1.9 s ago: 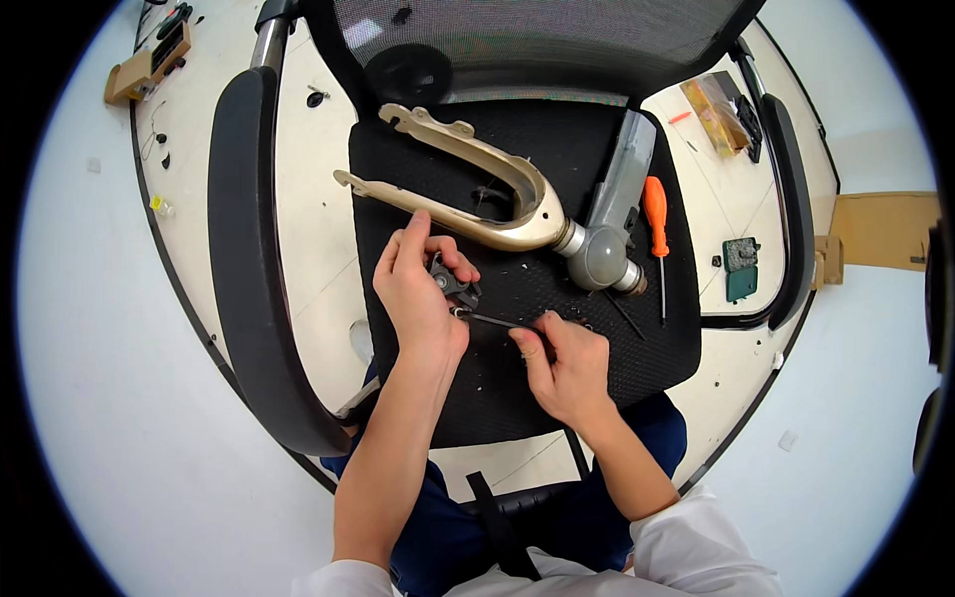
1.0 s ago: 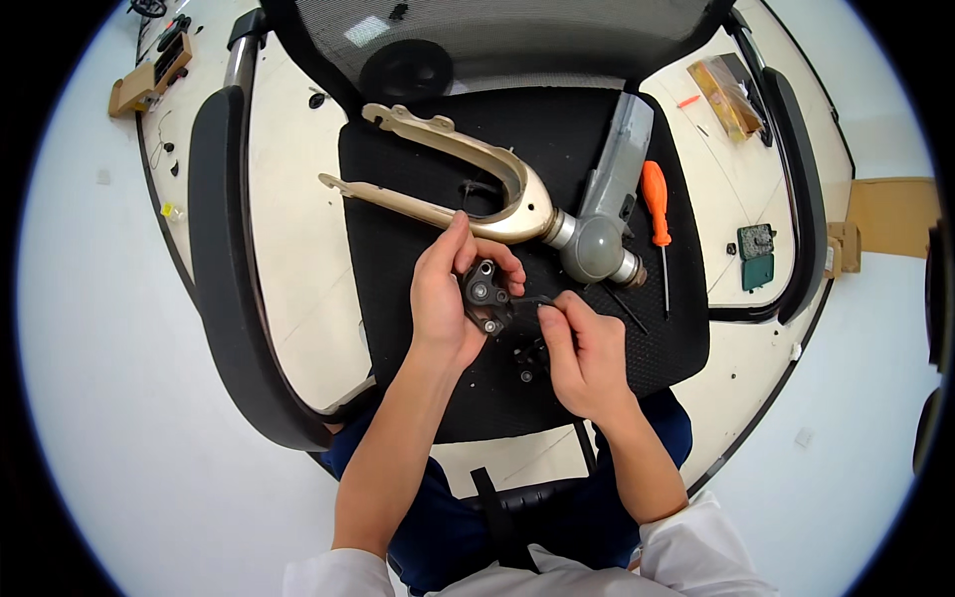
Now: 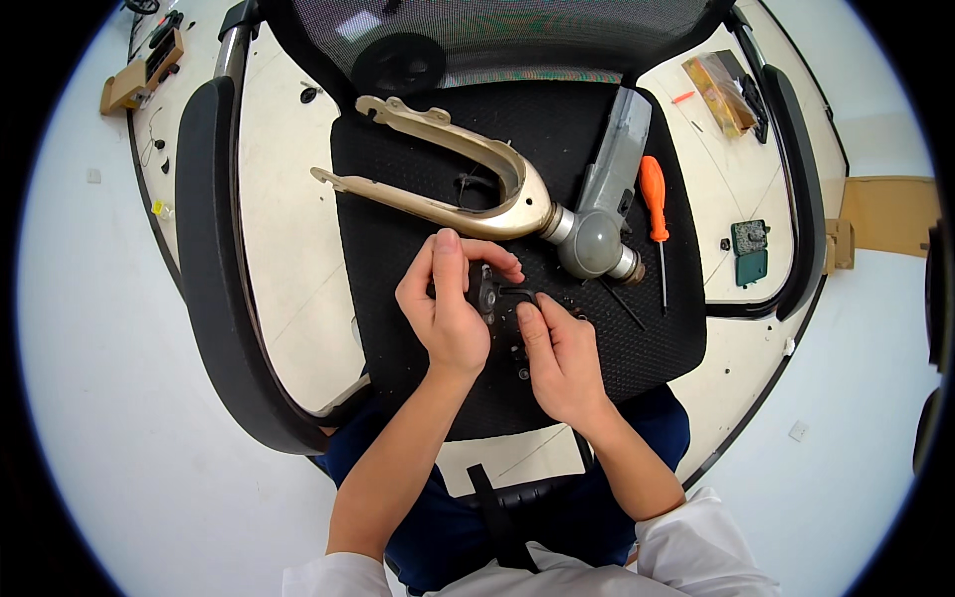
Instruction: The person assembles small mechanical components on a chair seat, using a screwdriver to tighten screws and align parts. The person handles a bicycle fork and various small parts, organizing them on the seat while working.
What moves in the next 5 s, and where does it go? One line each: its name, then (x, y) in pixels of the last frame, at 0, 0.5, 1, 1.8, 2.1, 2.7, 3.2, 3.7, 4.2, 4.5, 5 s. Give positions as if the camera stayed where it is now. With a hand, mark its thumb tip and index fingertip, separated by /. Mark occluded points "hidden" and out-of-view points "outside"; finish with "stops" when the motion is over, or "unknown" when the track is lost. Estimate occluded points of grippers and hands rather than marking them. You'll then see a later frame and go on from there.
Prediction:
black brake caliper: (486, 294) (474, 289) (461, 284) (447, 345) hidden hidden hidden hidden (563, 345) hidden hidden
large black hex key: (522, 294) (507, 291) (491, 289) (472, 374) (475, 364) (461, 371) (448, 354) (450, 356) (583, 420) (618, 408) (586, 382)
left hand: (438, 230)/(471, 277) (414, 223)/(473, 263) (398, 219)/(458, 253) (424, 296)/(444, 334) (423, 288)/(441, 327) (445, 312)/(428, 329) (404, 279)/(403, 297) (409, 281)/(403, 302) (587, 359)/(579, 354) (647, 346)/(642, 344) (628, 320)/(634, 294)
right hand: (520, 309)/(528, 326) (500, 303)/(518, 322) (483, 305)/(507, 323) (472, 363)/(485, 403) (459, 361)/(468, 392) (445, 378)/(460, 397) (433, 381)/(444, 380) (434, 384)/(450, 388) (550, 434)/(575, 438) (591, 412)/(608, 418) (557, 401)/(568, 408)

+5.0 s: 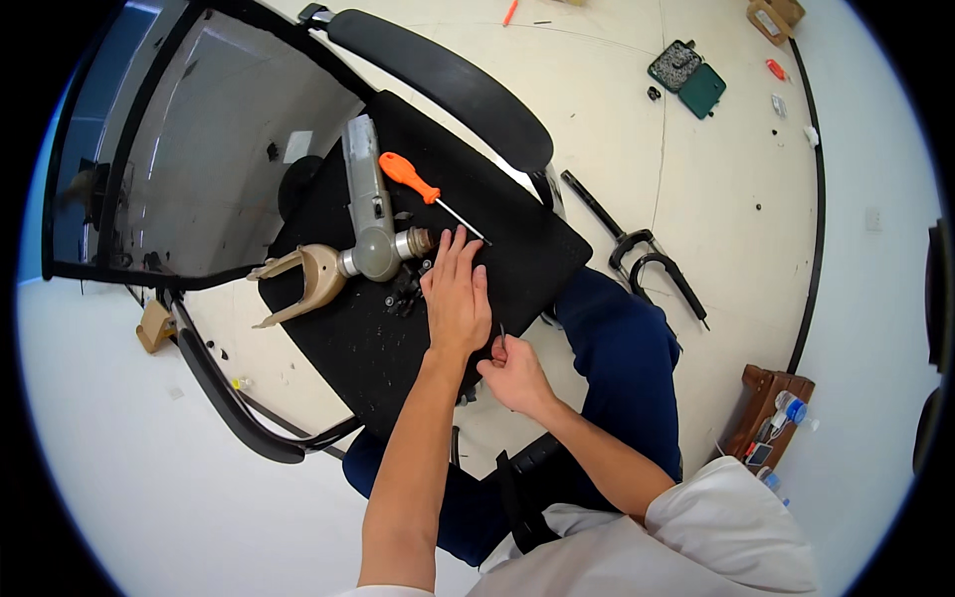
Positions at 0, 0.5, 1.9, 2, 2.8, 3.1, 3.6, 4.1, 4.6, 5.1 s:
black brake caliper: hidden hidden (483, 314) (483, 314) hidden hidden (483, 320) (462, 320) (348, 311) (341, 318)
black brake caliper: (407, 293) (407, 293) (407, 293) (407, 293) (407, 293) (407, 293) (407, 293) (407, 293) (407, 293) (408, 271)
large black hex key: (503, 336) (512, 322) (520, 319) (517, 318) (499, 317) (502, 319) (511, 314) (528, 322) (479, 267) (430, 213)
left hand: (479, 269)/(475, 243) (483, 258)/(478, 235) (332, 283)/(419, 231) (335, 284)/(419, 233) (466, 270)/(462, 236) (467, 275)/(468, 233) (477, 305)/(448, 266) (477, 310)/(446, 307) (365, 305)/(350, 299) (424, 283)/(389, 266)
right hand: (482, 365)/(497, 366) (499, 354)/(512, 351) (506, 348)/(521, 348) (506, 348)/(521, 348) (484, 350)/(495, 345) (491, 350)/(502, 346) (495, 341)/(513, 340) (506, 298)/(528, 333) (435, 205)/(446, 223) (436, 206)/(443, 217)

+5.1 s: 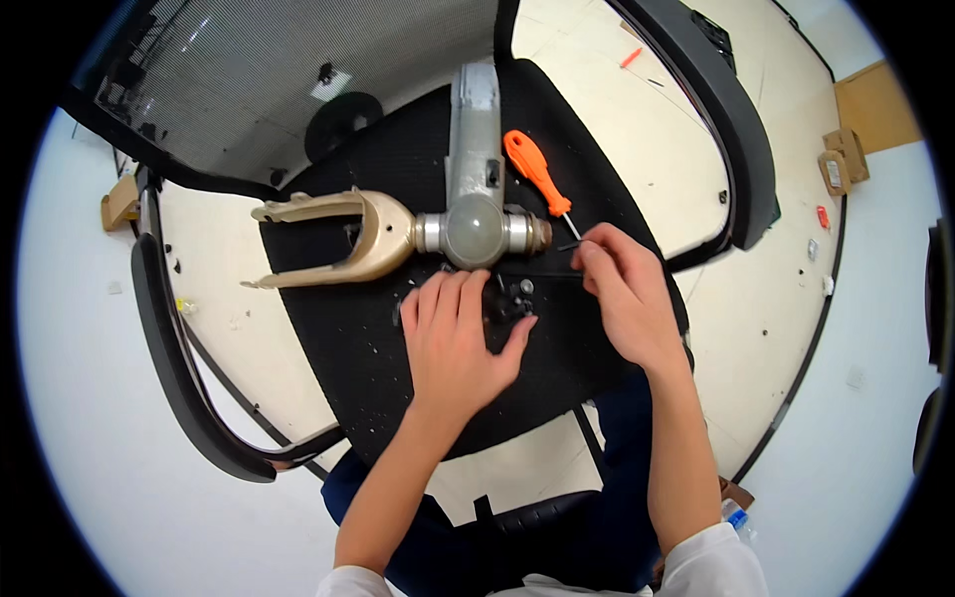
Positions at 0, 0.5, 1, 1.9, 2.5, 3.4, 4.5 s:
black brake caliper: (507, 300) (482, 303) (397, 313) (413, 312) (377, 314) (338, 318) (320, 319)
large black hex key: (573, 246) (508, 281) (429, 271) (427, 278) (425, 283) (408, 311) (429, 284)
left hand: (513, 319)/(483, 282) (500, 320)/(474, 288) (418, 311)/(405, 285) (430, 311)/(421, 300) (392, 310)/(395, 282) (345, 278)/(361, 287) (301, 288)/(332, 287)
right hand: (589, 244)/(583, 258) (517, 277)/(520, 279) (437, 276)/(436, 272) (435, 296)/(434, 284) (431, 290)/(433, 279) (409, 313)/(412, 299) (439, 278)/(455, 251)

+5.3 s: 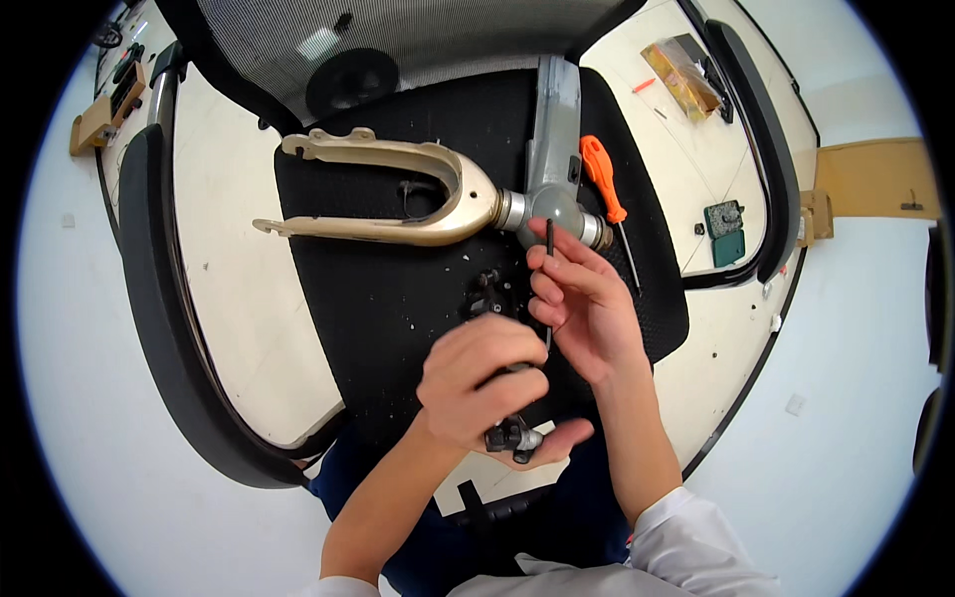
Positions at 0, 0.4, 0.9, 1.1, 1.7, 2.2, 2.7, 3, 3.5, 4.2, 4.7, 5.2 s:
black brake caliper: (507, 410) (444, 342) (457, 319) (456, 309) (458, 307) (447, 323) (481, 328) (467, 326) (443, 322) (447, 321) (443, 317) (440, 313)
large black hex key: (549, 276) (543, 261) (522, 313) (513, 334) (487, 394) (562, 325) (534, 301) (521, 329) (498, 380) (537, 270) (518, 310) (494, 358)
left hand: (575, 415)/(538, 373) (474, 327)/(478, 328) (483, 300)/(512, 308) (477, 290)/(512, 287) (451, 266)/(473, 286) (412, 288)/(443, 286) (487, 303)/(508, 311) (468, 302)/(498, 311) (410, 274)/(448, 278) (412, 288)/(444, 283) (437, 289)/(466, 287) (408, 270)/(439, 271)
right hand: (559, 252)/(537, 221) (536, 185)/(559, 229) (457, 280)/(481, 297) (445, 267)/(483, 284) (436, 468)/(449, 455) (616, 335)/(614, 323) (515, 216)/(501, 201) (391, 370)/(377, 352) (485, 474)/(492, 474) (565, 200)/(541, 200) (372, 358)/(369, 343) (504, 471)/(492, 463)

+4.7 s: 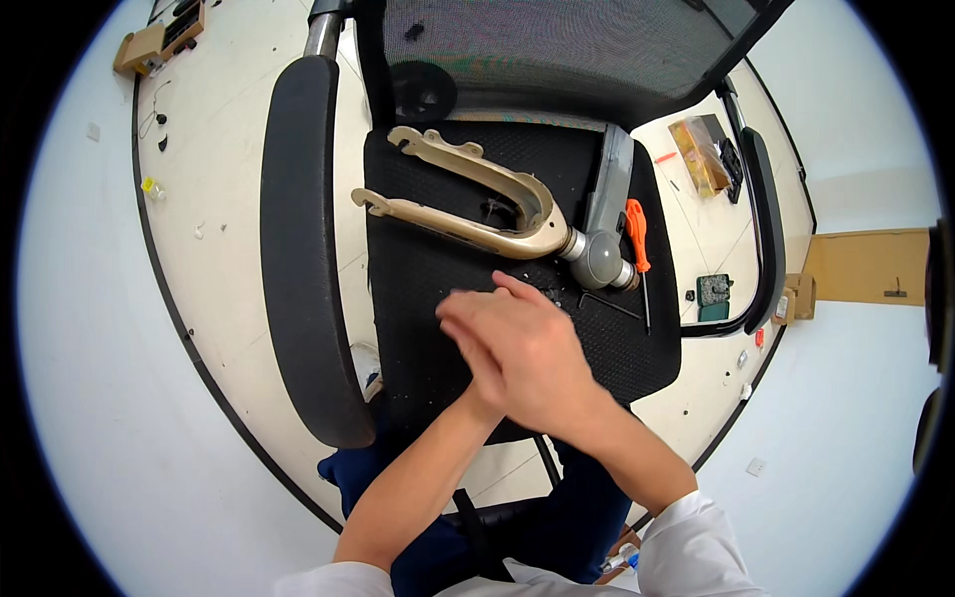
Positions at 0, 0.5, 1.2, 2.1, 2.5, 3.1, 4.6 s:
black brake caliper: (510, 316) (507, 312) (514, 320) (507, 321) (555, 353) (539, 341) hidden
large black hex key: (568, 323) (549, 356) (597, 315) (550, 397) (555, 362) (561, 311) (545, 323)
left hand: (511, 292)/(530, 296) (489, 271)/(513, 278) (492, 283)/(516, 290) (490, 280)/(507, 289) (557, 311)/(562, 322) (537, 291)/(548, 310) (523, 280)/(541, 297)
right hand: (462, 334)/(461, 321) (541, 456)/(534, 446) (639, 305)/(627, 295) (556, 447)/(574, 444) (512, 471)/(525, 449) (528, 234)/(538, 242) (460, 260)/(475, 253)

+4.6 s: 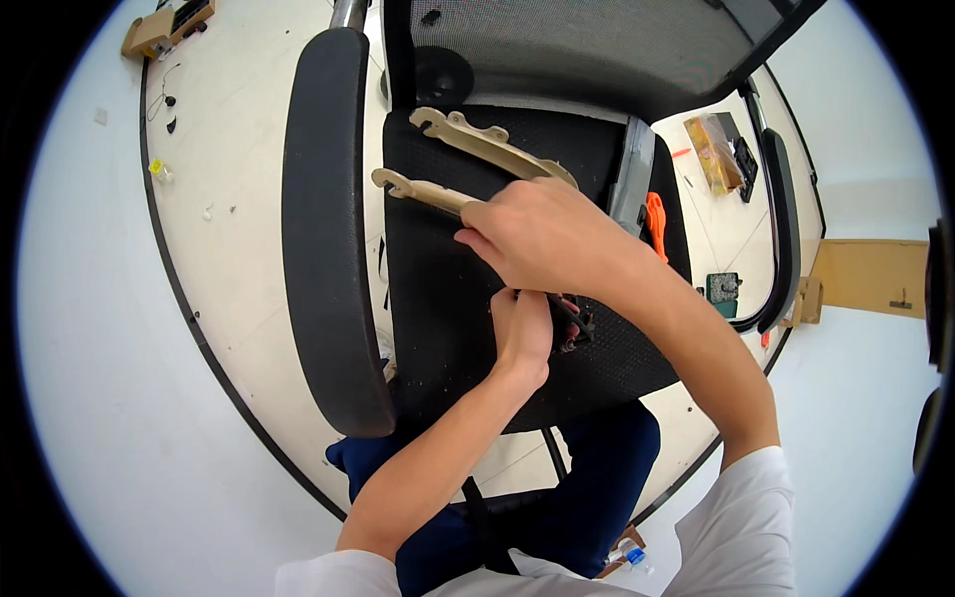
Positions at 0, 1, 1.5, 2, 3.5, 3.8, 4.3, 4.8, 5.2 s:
black brake caliper: hidden (499, 289) (511, 289) (522, 290) (510, 296) (501, 296) (507, 297) (490, 285) (527, 303)
large black hex key: (569, 312) (581, 330) (562, 337) (546, 344) (604, 296) (541, 299) (536, 307) (532, 298) hidden
left hand: (545, 268)/(563, 285) (487, 236)/(498, 259) (557, 278)/(557, 296) (511, 236)/(514, 262) (494, 237)/(496, 270) (484, 233)/(490, 264) (489, 232)/(495, 261) (502, 245)/(506, 268) (554, 283)/(540, 277)
right hand: (485, 244)/(500, 238) (607, 364)/(647, 365) (547, 359)/(581, 355) (560, 378)/(579, 351) (579, 288)/(585, 284) (554, 297)/(551, 288) (547, 305)/(549, 303) (544, 295)/(547, 302) (543, 280)/(538, 307)

